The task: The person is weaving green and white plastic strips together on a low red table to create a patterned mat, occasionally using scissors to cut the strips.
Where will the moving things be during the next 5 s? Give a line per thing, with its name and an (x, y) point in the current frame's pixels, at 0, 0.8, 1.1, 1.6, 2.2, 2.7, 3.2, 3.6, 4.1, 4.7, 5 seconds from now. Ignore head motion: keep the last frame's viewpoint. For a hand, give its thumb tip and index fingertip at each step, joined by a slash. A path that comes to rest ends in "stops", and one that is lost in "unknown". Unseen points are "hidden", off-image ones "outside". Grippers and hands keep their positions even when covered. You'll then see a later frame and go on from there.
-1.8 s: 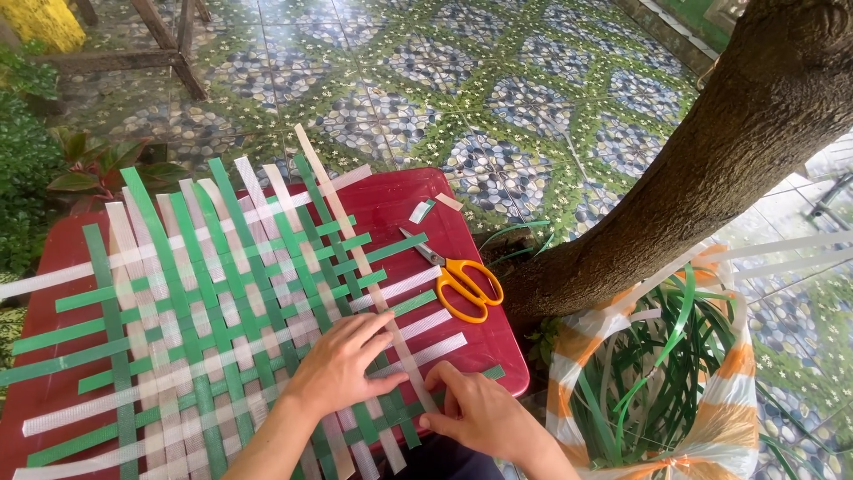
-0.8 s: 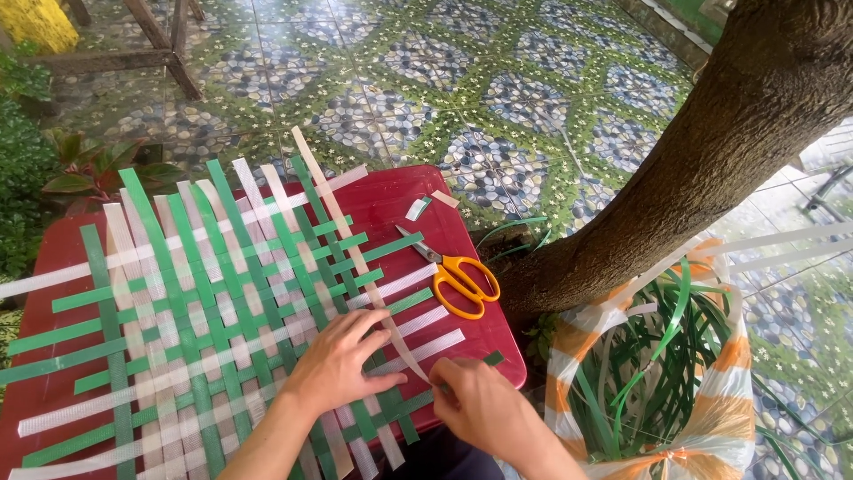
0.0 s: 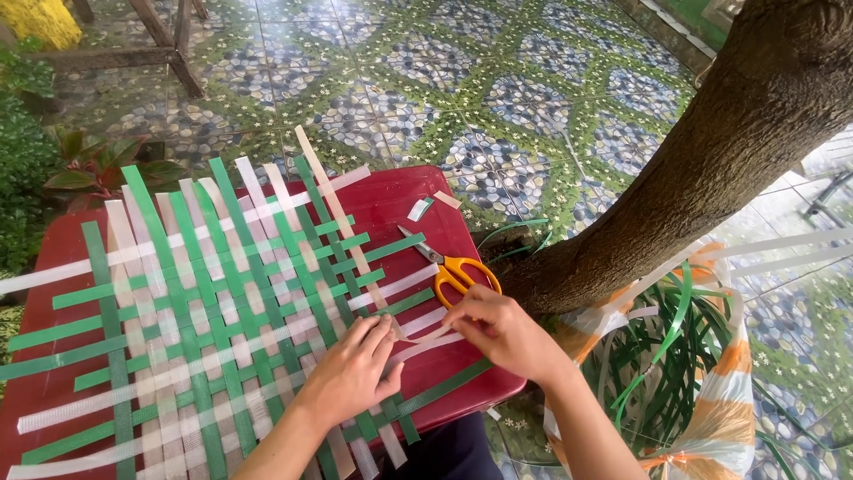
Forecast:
right hand: (454, 328)/(444, 331) (445, 407)/(445, 403) (450, 406)/(454, 400) (457, 376)/(463, 365) (427, 386)/(434, 353) (435, 372)/(450, 332) (460, 382)/(467, 363) (473, 419)/(481, 403) (449, 370)/(455, 357) (446, 366)/(458, 321) (421, 377)/(399, 353)

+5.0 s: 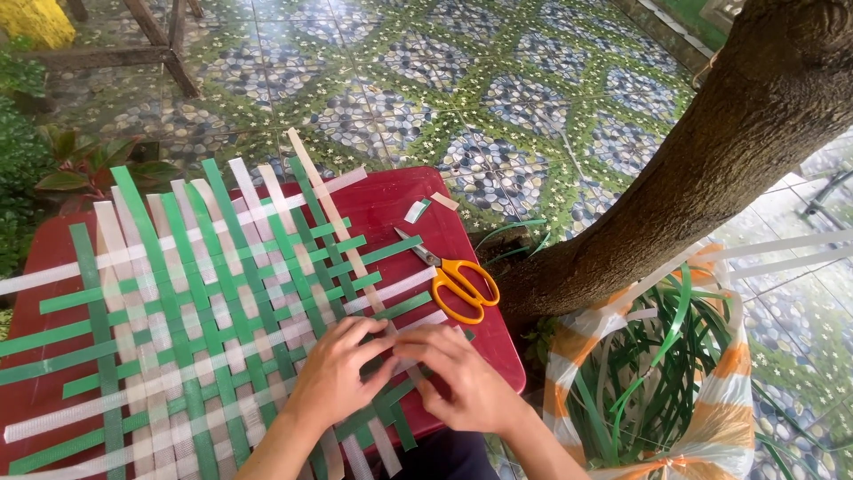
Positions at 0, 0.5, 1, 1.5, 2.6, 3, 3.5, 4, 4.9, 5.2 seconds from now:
left hand: (396, 358)/(399, 340) (319, 392)/(346, 359) outside/(192, 428) outside/(195, 437) (196, 468)/(197, 431) (239, 446)/(247, 385) (397, 391)/(397, 363) stops
right hand: (417, 383)/(394, 358) (439, 384)/(401, 369) (426, 388)/(413, 360) (423, 384)/(411, 360) (419, 376)/(405, 361) (419, 375)/(407, 365) (422, 374)/(406, 363) (411, 428)/(419, 396) (416, 404)/(418, 395) (416, 404)/(420, 395)

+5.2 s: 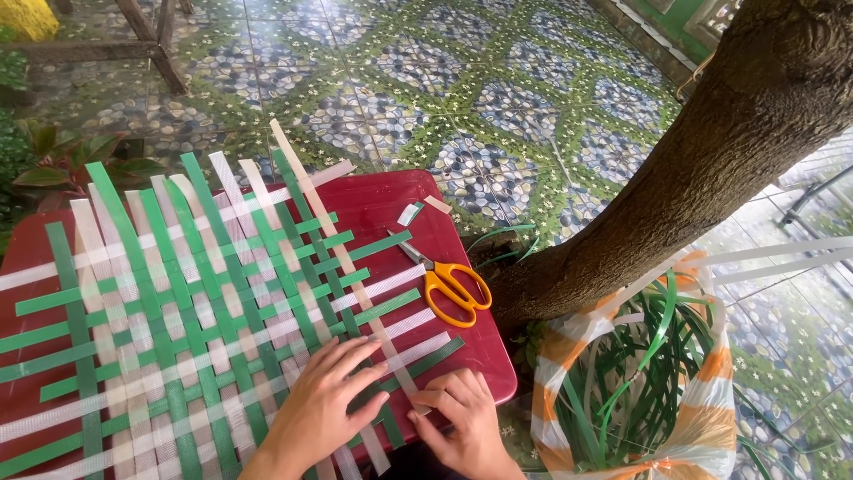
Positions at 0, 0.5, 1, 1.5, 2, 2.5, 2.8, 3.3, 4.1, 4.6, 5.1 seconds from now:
beige plastic strip: (348, 267) (347, 267) (355, 277) (355, 276) (356, 275) (355, 276) (354, 276) (355, 277) (358, 282) stops
left hand: (386, 394)/(387, 369) (387, 393)/(376, 370) (388, 401)/(377, 339) (390, 401)/(373, 330) (391, 401)/(376, 327) (390, 399)/(395, 349) (380, 385)/(394, 352) (376, 387)/(399, 363) (377, 388)/(390, 363) (382, 387)/(358, 322) (371, 387)/(356, 318)
right hand: (409, 409)/(413, 401) (410, 410)/(412, 402) (407, 427)/(414, 414) (406, 426)/(414, 414) (406, 425)/(414, 413) (406, 425)/(413, 413) (406, 425)/(413, 416) (403, 434)/(408, 420) (389, 459)/(393, 439) (379, 307)/(380, 294) (366, 307)/(365, 301)

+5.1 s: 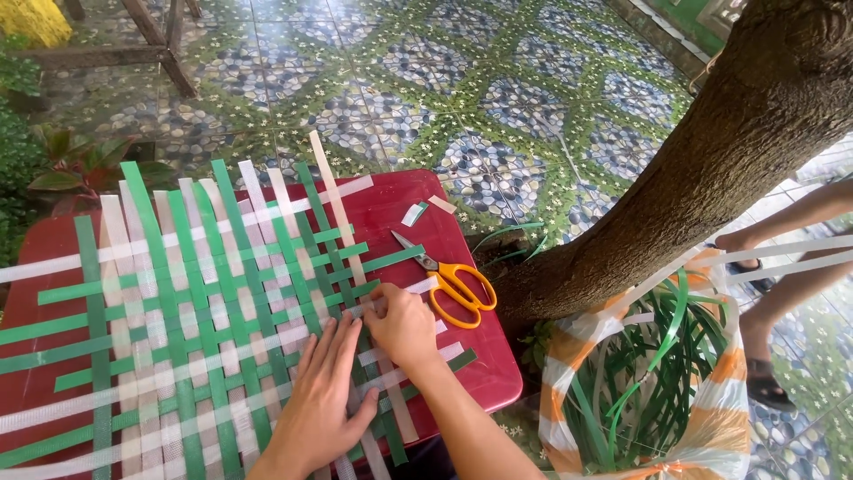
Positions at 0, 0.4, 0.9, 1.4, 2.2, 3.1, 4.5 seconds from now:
woven green and white mat: (223, 331) (223, 331) (225, 333) (224, 335) (225, 331) (232, 335) (243, 335)
left hand: (376, 388)/(360, 319) (374, 389)/(360, 317) (235, 361)/(200, 324) (153, 373)/(90, 368) (159, 371)/(100, 360) (162, 369)/(102, 361) (169, 372)/(114, 358)
right hand: (371, 308)/(370, 302) (367, 311)/(367, 306) (364, 309)/(367, 301) (353, 278)/(355, 276) (358, 277)/(352, 281) (375, 300)/(376, 308) (370, 325)/(384, 333)

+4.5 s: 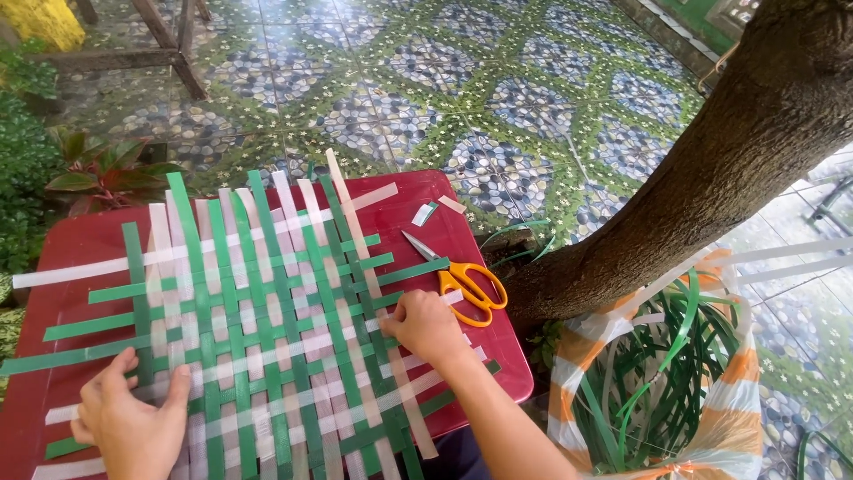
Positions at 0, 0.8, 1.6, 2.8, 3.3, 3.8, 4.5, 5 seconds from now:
woven green and white mat: (259, 333) (261, 334) (259, 333) (231, 331) (237, 335) (241, 342) (253, 368) (253, 363)
beige plastic strip: (376, 296) (379, 300) (377, 299) (326, 251) (263, 232) (255, 242) (230, 276) (228, 273)
right hand: (383, 324)/(397, 331) (382, 293)/(382, 301) (376, 296)/(380, 302) (460, 355)/(439, 330) (428, 354)/(424, 331) (418, 375)/(408, 355) (436, 379)/(425, 340) (435, 376)/(428, 339)

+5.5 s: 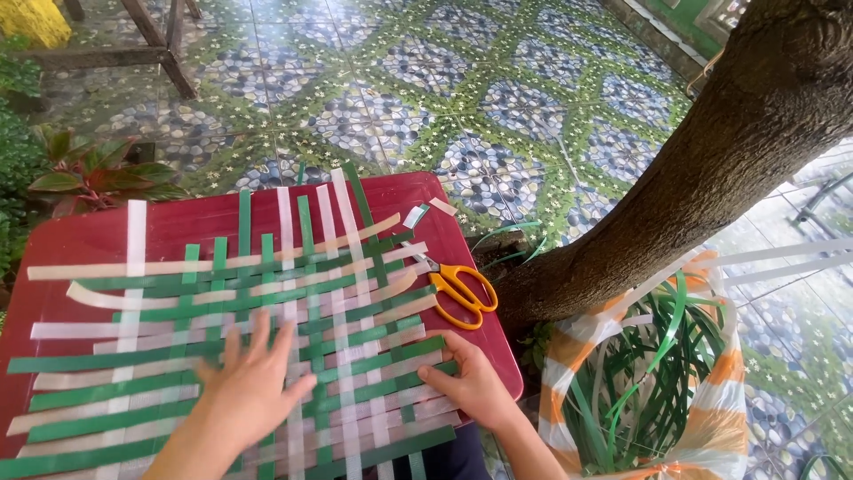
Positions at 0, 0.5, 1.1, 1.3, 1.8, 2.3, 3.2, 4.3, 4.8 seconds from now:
woven green and white mat: (243, 351) (232, 325) stops
beige plastic strip: (220, 263) (200, 243) stops
left hand: (318, 379)/(291, 320) (301, 377)/(264, 321) (279, 431)/(246, 390) stops
right hand: (420, 370)/(416, 342) (478, 359)/(463, 351) (429, 393)/(427, 396) (427, 394)/(426, 397) (427, 394)/(427, 397) (569, 360)/(560, 364) (660, 340)/(630, 354) unknown

